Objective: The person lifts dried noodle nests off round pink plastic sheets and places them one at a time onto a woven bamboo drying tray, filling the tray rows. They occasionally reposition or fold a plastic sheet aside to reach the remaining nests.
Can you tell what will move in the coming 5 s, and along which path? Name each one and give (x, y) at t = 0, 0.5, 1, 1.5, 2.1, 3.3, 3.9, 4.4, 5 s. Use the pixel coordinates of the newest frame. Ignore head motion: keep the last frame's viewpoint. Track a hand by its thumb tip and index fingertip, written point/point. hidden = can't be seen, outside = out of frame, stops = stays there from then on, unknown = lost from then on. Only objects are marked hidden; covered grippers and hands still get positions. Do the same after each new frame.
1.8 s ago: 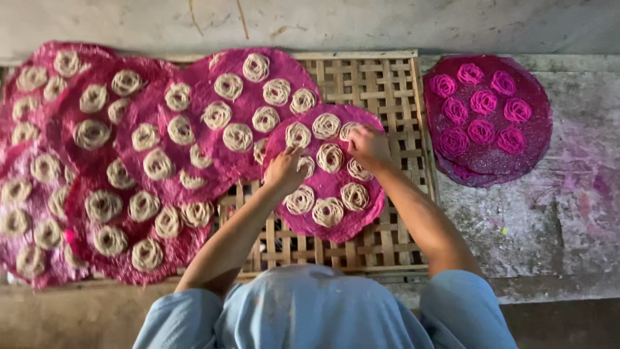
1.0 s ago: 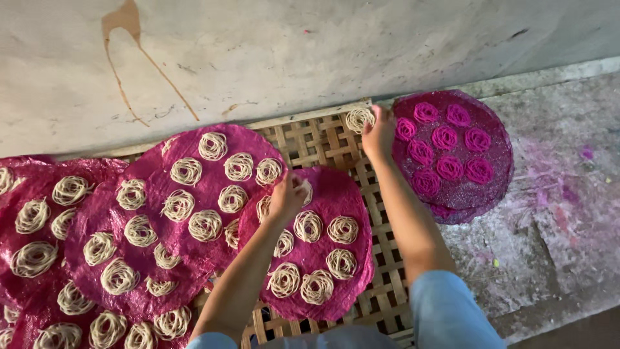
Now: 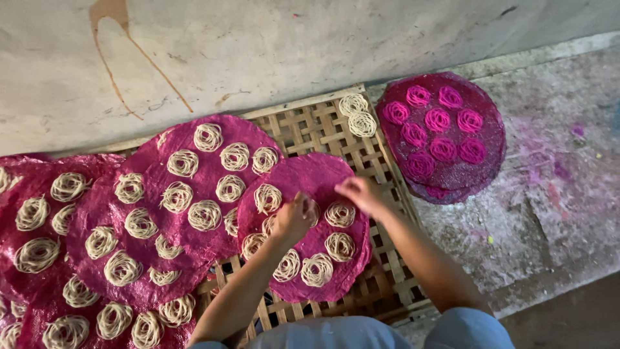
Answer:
round pink plastic sheet: (304, 228) (304, 228) (304, 228) (304, 228) (304, 228) (304, 228) (310, 227) (324, 234) (324, 234)
cream noodle nest: (308, 211) (362, 148) (372, 145) stops
cream noodle nest: (267, 199) (267, 199) (292, 186) (380, 162) (384, 165) stops
cream noodle nest: (340, 214) (340, 214) (340, 214) (340, 214) (353, 220) (390, 185) stops
cream noodle nest: (340, 246) (340, 246) (340, 246) (340, 246) (340, 246) (387, 223) (398, 208) stops
cream noodle nest: (254, 246) (254, 246) (254, 246) (254, 246) (254, 246) (254, 246) (289, 231) (340, 259) (407, 239)
left hand: (311, 210)/(306, 203) (264, 204)/(243, 196) (298, 187)/(291, 183) (335, 212)/(330, 197) (349, 221)/(344, 203) (302, 234)/(292, 213) (290, 224)/(283, 225) (312, 242)/(282, 218) (263, 253)/(256, 236)
right hand: (339, 187)/(341, 189) (362, 142)/(363, 135) (337, 175)/(333, 177) (375, 154)/(379, 138) (369, 216)/(361, 221) (395, 219)/(391, 211) (365, 222)/(370, 212) (346, 256)/(341, 249) (424, 237)/(422, 228)

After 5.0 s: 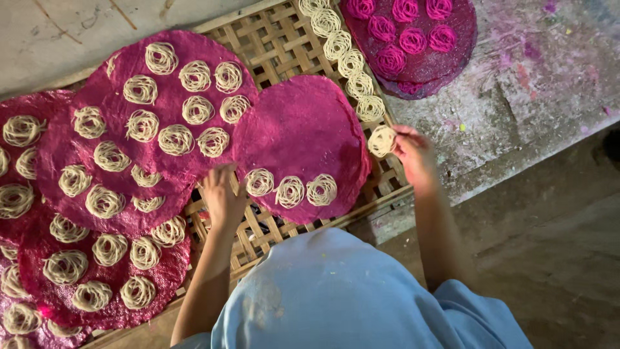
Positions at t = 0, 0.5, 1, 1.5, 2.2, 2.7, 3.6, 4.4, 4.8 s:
round pink plastic sheet: (301, 147) (301, 147) (301, 147) (301, 147) (301, 147) (301, 147) (301, 147) (300, 148) (457, 81)
cream noodle nest: (382, 141) (376, 131) (381, 126) stops
cream noodle nest: (259, 182) (260, 182) (293, 183) (388, 149) stops
cream noodle nest: (290, 191) (290, 191) (291, 192) (291, 192) (389, 176) (398, 172) stops
cream noodle nest: (322, 190) (322, 190) (322, 190) (322, 190) (322, 190) (317, 191) (277, 4) (286, 8) (286, 8)
left hand: (245, 177)/(235, 161) (252, 186)/(247, 178) (298, 191)/(292, 178) (289, 197)/(283, 179) (272, 193)/(263, 185) (254, 191)/(232, 170) (250, 192)/(230, 174) (237, 182)/(215, 169) (229, 164)/(215, 149)
right hand: (399, 138)/(396, 130) (380, 125)/(383, 112) (330, 164)/(313, 177) (393, 148)/(395, 136) (397, 179)/(396, 172) (316, 208)/(318, 198) (280, 2)/outside (326, 85)/(328, 81) (507, 114)/(515, 107)

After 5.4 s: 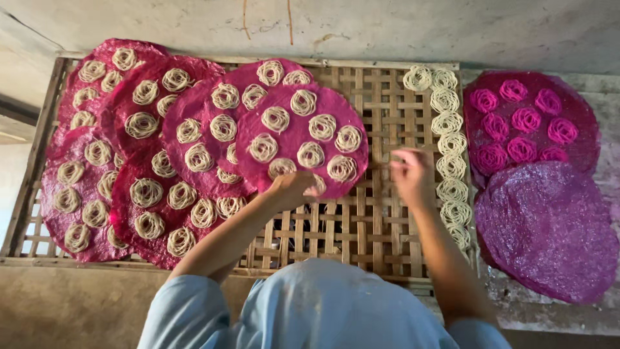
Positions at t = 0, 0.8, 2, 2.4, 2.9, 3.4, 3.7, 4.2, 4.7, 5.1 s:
cream noodle nest: (349, 139) (357, 132) (416, 102) (422, 100) stops
cream noodle nest: (303, 102) (303, 102) (318, 102) (346, 106) (417, 124) (423, 121) stops
cream noodle nest: (323, 127) (323, 127) (323, 127) (323, 127) (323, 127) (345, 125) (404, 146) (425, 141) stops
cream noodle nest: (341, 168) (341, 168) (341, 168) (341, 168) (341, 168) (341, 168) (341, 168) (348, 173) (418, 166) (427, 165)
cream noodle nest: (310, 154) (310, 154) (310, 154) (310, 154) (310, 154) (310, 154) (310, 154) (310, 154) (310, 154) (324, 157)
left hand: (316, 196)/(316, 187) (304, 108)/(293, 97) (316, 104)/(315, 91) (352, 118)/(352, 103) (319, 146)/(320, 125) (352, 134)/(349, 129) (353, 176)/(354, 157) (344, 173)/(339, 165) (316, 161)/(311, 140) (325, 157)/(320, 155)
right hand: (395, 162)/(396, 153) (364, 123)/(363, 127) (423, 94)/(425, 85) (407, 109)/(411, 103) (420, 119)/(425, 108) (389, 132)/(383, 137) (404, 141)/(406, 135) (423, 144)/(435, 129) (417, 162)/(423, 155) (410, 171)/(419, 159)

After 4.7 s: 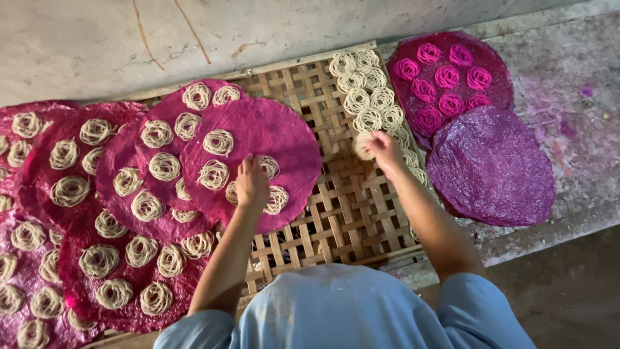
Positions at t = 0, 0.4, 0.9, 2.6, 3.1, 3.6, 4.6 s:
cream noodle nest: (266, 167) (271, 164) (370, 167) (381, 164) (381, 164) (381, 164) hidden
cream noodle nest: (234, 193) (234, 193) (234, 193) (319, 218) (389, 213) stops
cream noodle nest: (213, 174) (213, 174) (213, 174) (213, 174) (213, 174) (299, 228) hidden
left hand: (270, 169)/(258, 150) (277, 163)/(272, 162) (269, 204)/(264, 180) (301, 222)/(302, 208) (214, 173)/(203, 159) (299, 228)/(297, 214) (290, 236)/(287, 216)
right hand: (364, 142)/(367, 133) (360, 152)/(365, 138) (377, 159)/(372, 152) (339, 208)/(325, 209) (395, 211)/(395, 194) (356, 227)/(347, 222) (327, 199)/(328, 186)

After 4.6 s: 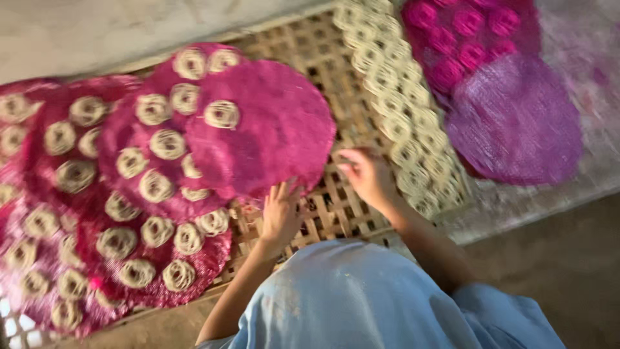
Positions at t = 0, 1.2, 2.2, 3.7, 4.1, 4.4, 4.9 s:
round pink plastic sheet: (262, 129) (262, 129) (366, 65) (532, 109) stops
cream noodle nest: (222, 114) (324, 24) hidden (328, 18) stops
cream noodle nest: hidden hidden (250, 111) (309, 75) (332, 45) stops
cream noodle nest: hidden hidden (221, 92) (221, 92) (221, 92) (226, 89) (337, 68)
left hand: (305, 206)/(300, 185) (238, 167)/(228, 158) (234, 177)/(225, 166) (261, 89)/(248, 73) (218, 86)/(205, 78) (229, 86)/(227, 87) (248, 140)/(241, 122)
right hand: (342, 166)/(342, 153) (325, 14)/(327, 6) (429, 77)/(431, 79) (309, 63)/(303, 63) (332, 33)/(328, 20) (332, 40)/(334, 11) (333, 68)/(333, 54)

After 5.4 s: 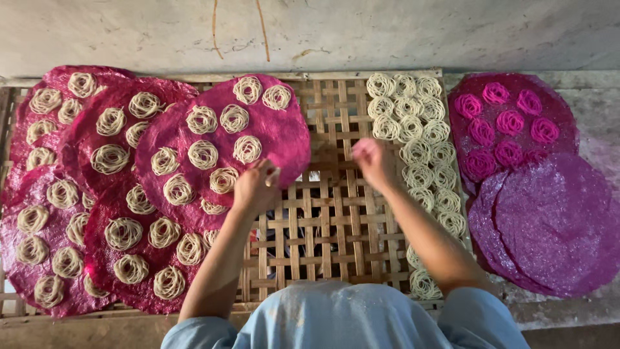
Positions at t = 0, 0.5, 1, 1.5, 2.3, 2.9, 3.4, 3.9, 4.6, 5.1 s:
round pink plastic sheet: (241, 141) (241, 141) (241, 141) (241, 141) (241, 141) (241, 141) (241, 141) (248, 142) (246, 157) (266, 224)
cream noodle nest: (272, 176) (376, 151) (390, 150) stops
cream noodle nest: (247, 148) (247, 148) (277, 153) (387, 172) (393, 174) stops
cream noodle nest: (224, 180) (224, 180) (224, 180) (224, 180) (380, 201) (396, 198) stops
cream noodle nest: (202, 154) (202, 154) (202, 154) (202, 154) (202, 154) (218, 153) (377, 217) (394, 220) stops
left hand: (275, 177)/(274, 172) (250, 145)/(236, 131) (280, 155)/(280, 146) (226, 174)/(212, 162) (234, 152)/(225, 139) (224, 148)/(223, 146) (272, 200)/(268, 179) (268, 207)/(259, 191) (247, 213)/(253, 211) (291, 253)/(294, 234)
right hand: (357, 148)/(356, 143) (378, 150)/(379, 141) (344, 171)/(342, 165) (387, 170)/(390, 160) (379, 198)/(381, 195) (365, 200)/(369, 190) (379, 217)/(380, 208) (402, 221)/(412, 207) (373, 230)/(376, 219) (305, 196)/(308, 187)

